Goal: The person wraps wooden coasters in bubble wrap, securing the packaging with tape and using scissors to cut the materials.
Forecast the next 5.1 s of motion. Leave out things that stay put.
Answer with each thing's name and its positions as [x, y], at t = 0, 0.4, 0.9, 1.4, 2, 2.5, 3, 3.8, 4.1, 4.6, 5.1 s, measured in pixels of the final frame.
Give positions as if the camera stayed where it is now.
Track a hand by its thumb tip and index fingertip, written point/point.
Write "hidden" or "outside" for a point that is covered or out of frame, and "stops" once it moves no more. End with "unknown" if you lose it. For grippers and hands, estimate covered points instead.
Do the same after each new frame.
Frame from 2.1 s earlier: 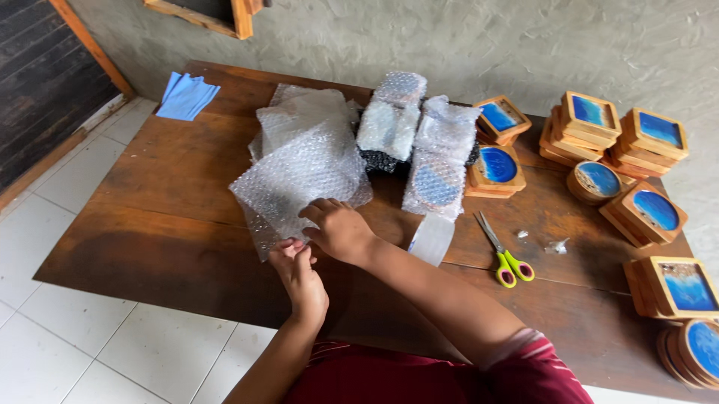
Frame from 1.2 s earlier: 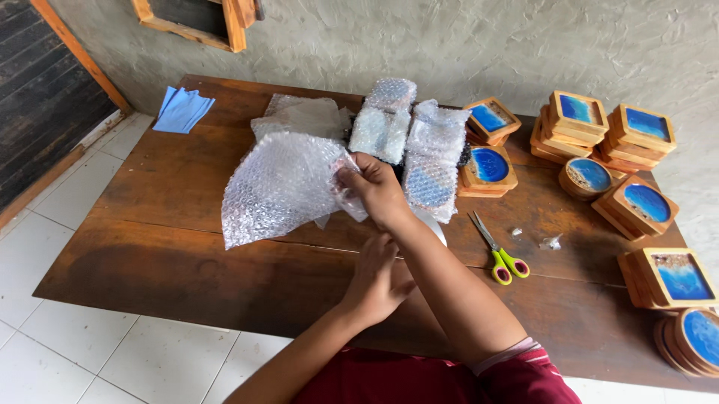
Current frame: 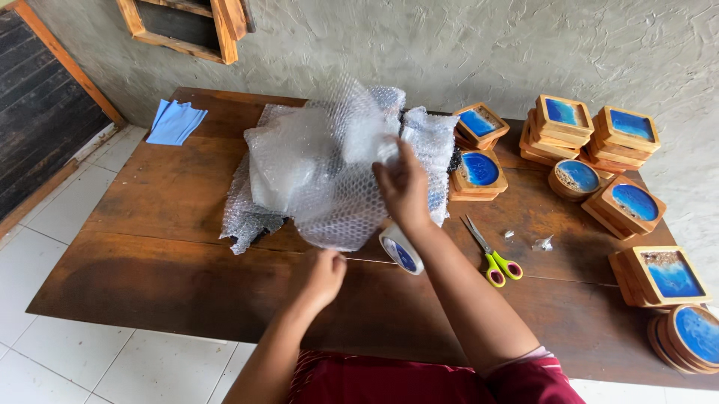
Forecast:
clear bubble wrap sheet: [343, 180] [338, 197] [400, 253] [341, 272] [343, 311] [344, 324] [401, 323] [437, 293] [434, 296] [434, 295] [443, 292]
roll of clear tape: [401, 249] [401, 249] hidden hidden [383, 235] [344, 221] [346, 215] stops
left hand: [350, 258]/[349, 262] [295, 223]/[289, 203] [335, 233]/[312, 201] [249, 248]/[241, 241] [172, 403]/[191, 400] [223, 364]/[253, 382] [256, 366]/[255, 363] [363, 247]/[365, 228] [362, 253]/[364, 246] [358, 243]/[364, 232] [432, 285]/[430, 266]
right hand: [378, 161]/[392, 139] [377, 187]/[369, 166] [456, 202]/[447, 196] [450, 246]/[448, 212] [382, 260]/[384, 215] [341, 255]/[325, 225] [499, 324]/[419, 297] [498, 291]/[517, 267] [494, 291]/[503, 288] [510, 281]/[516, 279] [503, 245]/[518, 238]

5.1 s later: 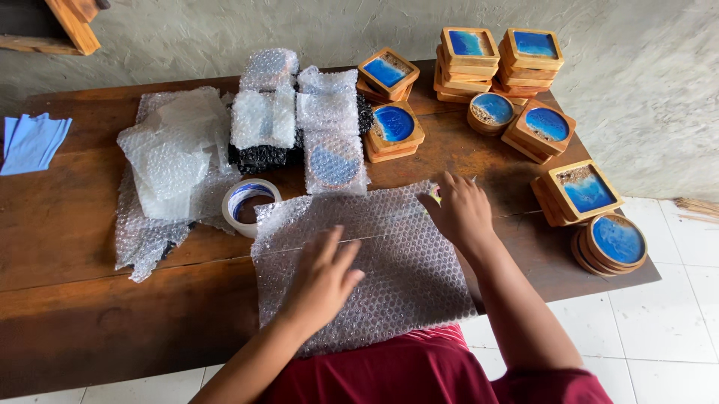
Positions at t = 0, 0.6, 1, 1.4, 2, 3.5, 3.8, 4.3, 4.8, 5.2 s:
clear bubble wrap sheet: [365, 267] [356, 266] [359, 270] [357, 278] [357, 278] [346, 271] [347, 270] [358, 270] [342, 269] [333, 269]
square wooden coaster with round blue inlay: [393, 126] [389, 125] [404, 148] [359, 243] [359, 257] stops
left hand: [355, 262]/[350, 242] [382, 290]/[378, 247] [378, 280]/[365, 237] [315, 245]/[326, 221] [326, 245]/[326, 230] [354, 293]/[326, 250] [352, 297]/[327, 267] [343, 298]/[329, 229] [347, 297]/[333, 228] [350, 297]/[331, 227]
right hand: [423, 200]/[436, 189] [366, 148]/[405, 106] [388, 178]/[427, 126] [363, 287]/[378, 213] [370, 297]/[364, 228] [399, 241]/[396, 235] [408, 239]/[402, 233] [430, 241]/[423, 237] [398, 249]/[386, 243] [359, 269]/[358, 255]

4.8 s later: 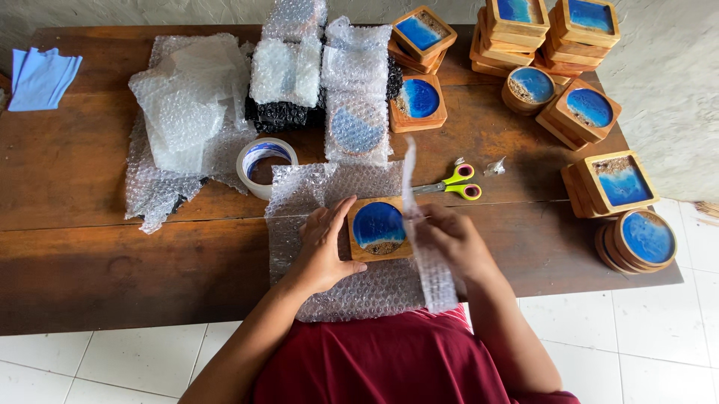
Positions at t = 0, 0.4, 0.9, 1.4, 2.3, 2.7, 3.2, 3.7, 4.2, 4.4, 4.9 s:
clear bubble wrap sheet: [362, 241] [350, 240] [344, 241] [346, 242] [345, 239] [343, 241] [342, 243] [379, 237] [382, 232] [382, 232] [387, 239]
left hand: [362, 270]/[354, 197] [365, 270]/[353, 196] [355, 265]/[357, 205] [353, 267]/[358, 208] [354, 266]/[356, 205] [351, 276]/[346, 207] [298, 247]/[284, 250] [363, 253]/[356, 194] [397, 272]/[396, 218] [425, 276]/[407, 233] [388, 240]/[387, 216]
right hand: [422, 226]/[410, 218] [376, 242]/[376, 228] [362, 241]/[362, 203] [362, 234]/[361, 192] [400, 206]/[394, 194] [362, 238]/[358, 198] [361, 240]/[358, 199] [368, 239]/[362, 200] [405, 206]/[392, 196] [394, 204]/[404, 209] [406, 180]/[428, 137]

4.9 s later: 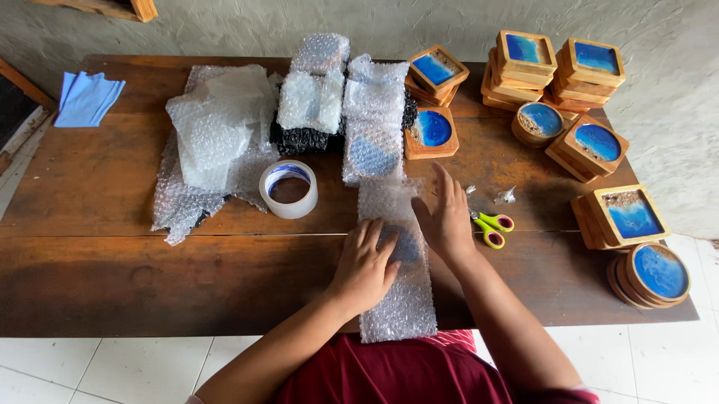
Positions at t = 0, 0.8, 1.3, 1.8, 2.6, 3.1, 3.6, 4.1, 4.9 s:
clear bubble wrap sheet: [395, 260] [398, 256] [396, 258] [396, 261] [383, 234] [382, 235] [381, 236] [383, 241] [386, 244]
roll of clear tape: [289, 189] [289, 189] [289, 189] [289, 189] [289, 189] [289, 189] [289, 189] [358, 192] [391, 188]
square wooden coaster with round blue inlay: [394, 249] [396, 243] [396, 248] [396, 253] [383, 225] [381, 227] [379, 226] [383, 225] hidden
bubble-wrapped blue coaster package: [373, 153] [371, 146] [372, 131] stops
left hand: [396, 261]/[396, 238] [394, 264]/[395, 236] [394, 266]/[394, 238] [397, 262]/[396, 235] [386, 234]/[386, 210] [386, 238]/[392, 218] [368, 220]/[366, 202] [356, 220]/[364, 220] [383, 219]/[385, 201]
right hand: [415, 204]/[438, 165] [385, 173]/[367, 138] [390, 156]/[368, 121] [418, 210]/[439, 197] [405, 223]/[414, 224] [409, 226]/[414, 217] [409, 224]/[407, 213] [411, 224]/[410, 213] [397, 219]/[429, 183]

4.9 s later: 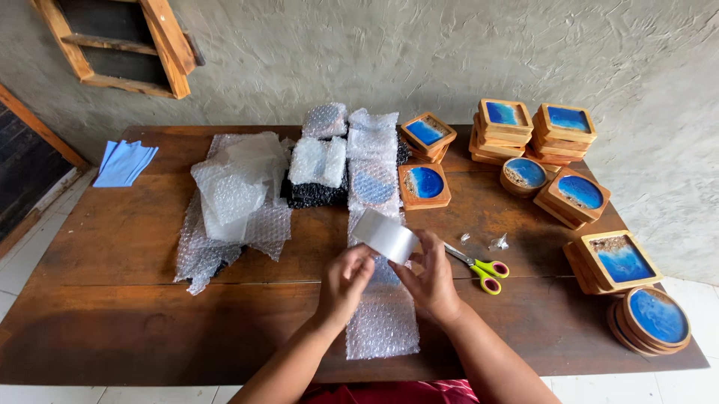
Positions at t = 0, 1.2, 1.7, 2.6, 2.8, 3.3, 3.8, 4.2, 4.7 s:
roll of clear tape: [384, 236] [380, 244] [377, 242] [381, 240] [383, 242] [382, 245] [375, 242] [381, 243] [390, 254]
left hand: [378, 264]/[379, 248] [382, 265]/[386, 262] [378, 263]/[384, 259] [387, 261]/[387, 247] [388, 259]/[388, 243] [389, 259]/[380, 223] [391, 262]/[386, 229] [394, 266]/[392, 234] [396, 265]/[396, 233]
right hand: [392, 264]/[419, 231] [410, 246]/[406, 234] [406, 245]/[405, 243] [411, 247]/[415, 255] [410, 249]/[415, 257] [414, 245]/[415, 251] [412, 243]/[409, 233] [405, 251]/[407, 252] [411, 249]/[409, 253]

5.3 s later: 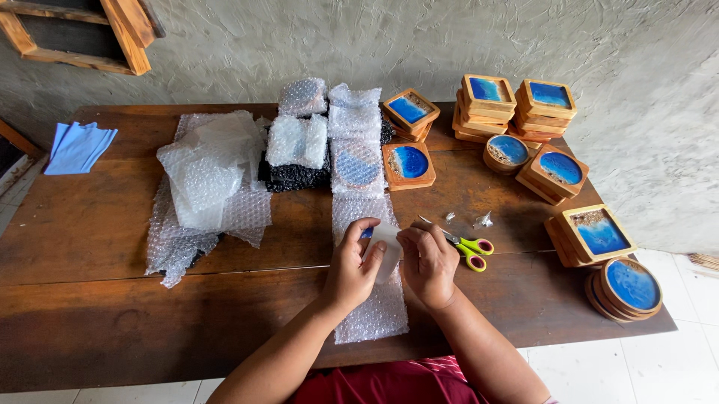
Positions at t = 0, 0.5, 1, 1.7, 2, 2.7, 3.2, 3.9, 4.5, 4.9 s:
roll of clear tape: [380, 249] [379, 264] [379, 266] [380, 267] [379, 267] [376, 266] [371, 260] stops
scissors with yellow-green handles: [463, 246] [463, 246] [463, 246] [463, 246] [463, 246] [463, 246] [453, 241] [441, 243] [438, 243] [426, 232]
left hand: [382, 246]/[380, 220] [387, 252]/[381, 233] [388, 253]/[386, 234] [387, 252]/[376, 239] [386, 250]/[396, 238] [380, 248]/[400, 233] [373, 241]/[385, 217] [371, 239]/[375, 212] stops
right hand: [403, 233]/[402, 236] [404, 226]/[403, 232] [403, 230]/[402, 235] [405, 223]/[406, 228] [403, 222]/[402, 229] [410, 220]/[404, 218] [463, 230]/[467, 232] [449, 259]/[455, 244] [457, 265]/[448, 242] [450, 248]/[437, 229]

